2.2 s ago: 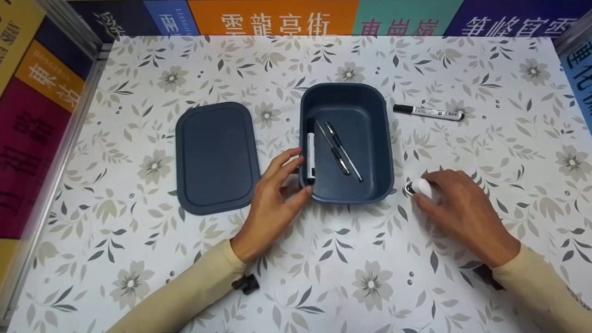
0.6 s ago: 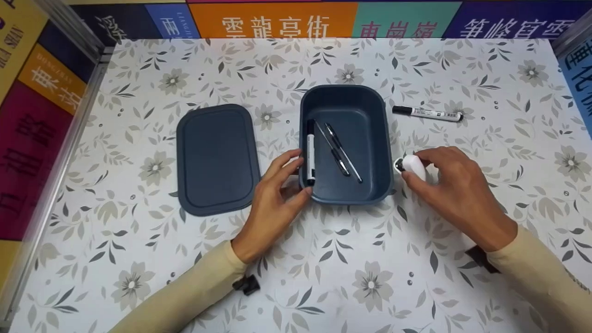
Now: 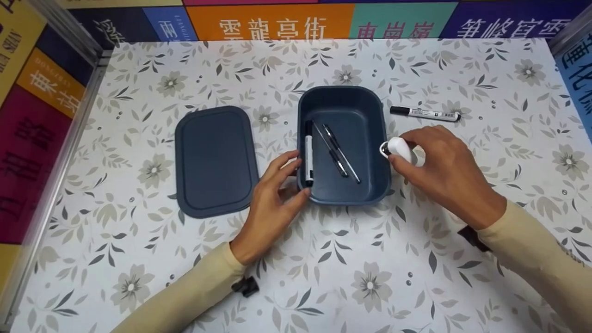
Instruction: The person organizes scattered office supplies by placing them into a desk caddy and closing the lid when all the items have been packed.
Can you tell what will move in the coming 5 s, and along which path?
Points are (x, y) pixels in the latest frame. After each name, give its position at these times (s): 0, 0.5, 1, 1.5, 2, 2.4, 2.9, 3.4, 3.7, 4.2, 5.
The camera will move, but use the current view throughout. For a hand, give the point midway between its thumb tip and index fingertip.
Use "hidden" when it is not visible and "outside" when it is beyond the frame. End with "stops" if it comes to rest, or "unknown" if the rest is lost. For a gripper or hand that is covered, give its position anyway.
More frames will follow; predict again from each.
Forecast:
small white stapler: (397, 150) (390, 145) (380, 140) (367, 135) (361, 130) (357, 125) (350, 126) (346, 127) (341, 130) (340, 130) (344, 132)
right hand: (401, 147) (395, 142) (384, 138) (374, 134) (368, 129) (365, 126) (360, 126) (357, 130) (354, 131) (351, 126) (352, 117)

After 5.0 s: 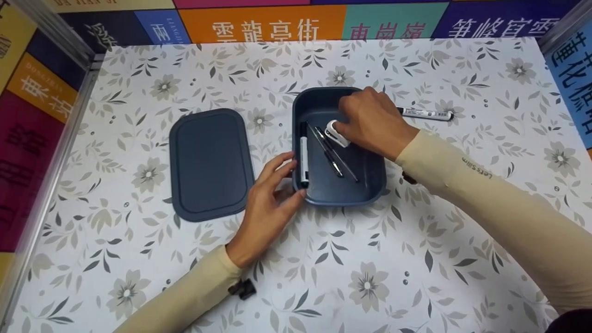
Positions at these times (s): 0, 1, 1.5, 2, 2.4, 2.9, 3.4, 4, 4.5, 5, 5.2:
white marker with black cap: (419, 114) (419, 114) (419, 114) (419, 114) (419, 114) (418, 114) (417, 113) (417, 120) (415, 126) (413, 129) (409, 132)
right hand: (346, 118) (358, 118) (374, 117) (395, 114) (413, 115) (418, 114) (417, 114) (417, 118) (418, 121) (415, 124) (411, 126)

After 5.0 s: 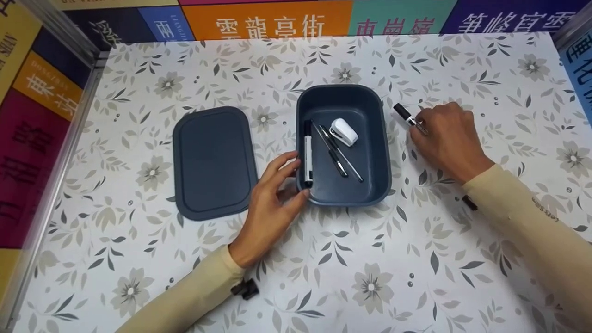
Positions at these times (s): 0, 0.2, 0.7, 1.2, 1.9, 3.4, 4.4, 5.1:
white marker with black cap: (420, 129) (416, 131) (417, 132) (411, 133) (395, 137) (343, 157) (333, 169) (333, 174)
right hand: (423, 123) (418, 125) (419, 126) (414, 129) (400, 133) (353, 156) (340, 162) (342, 159)

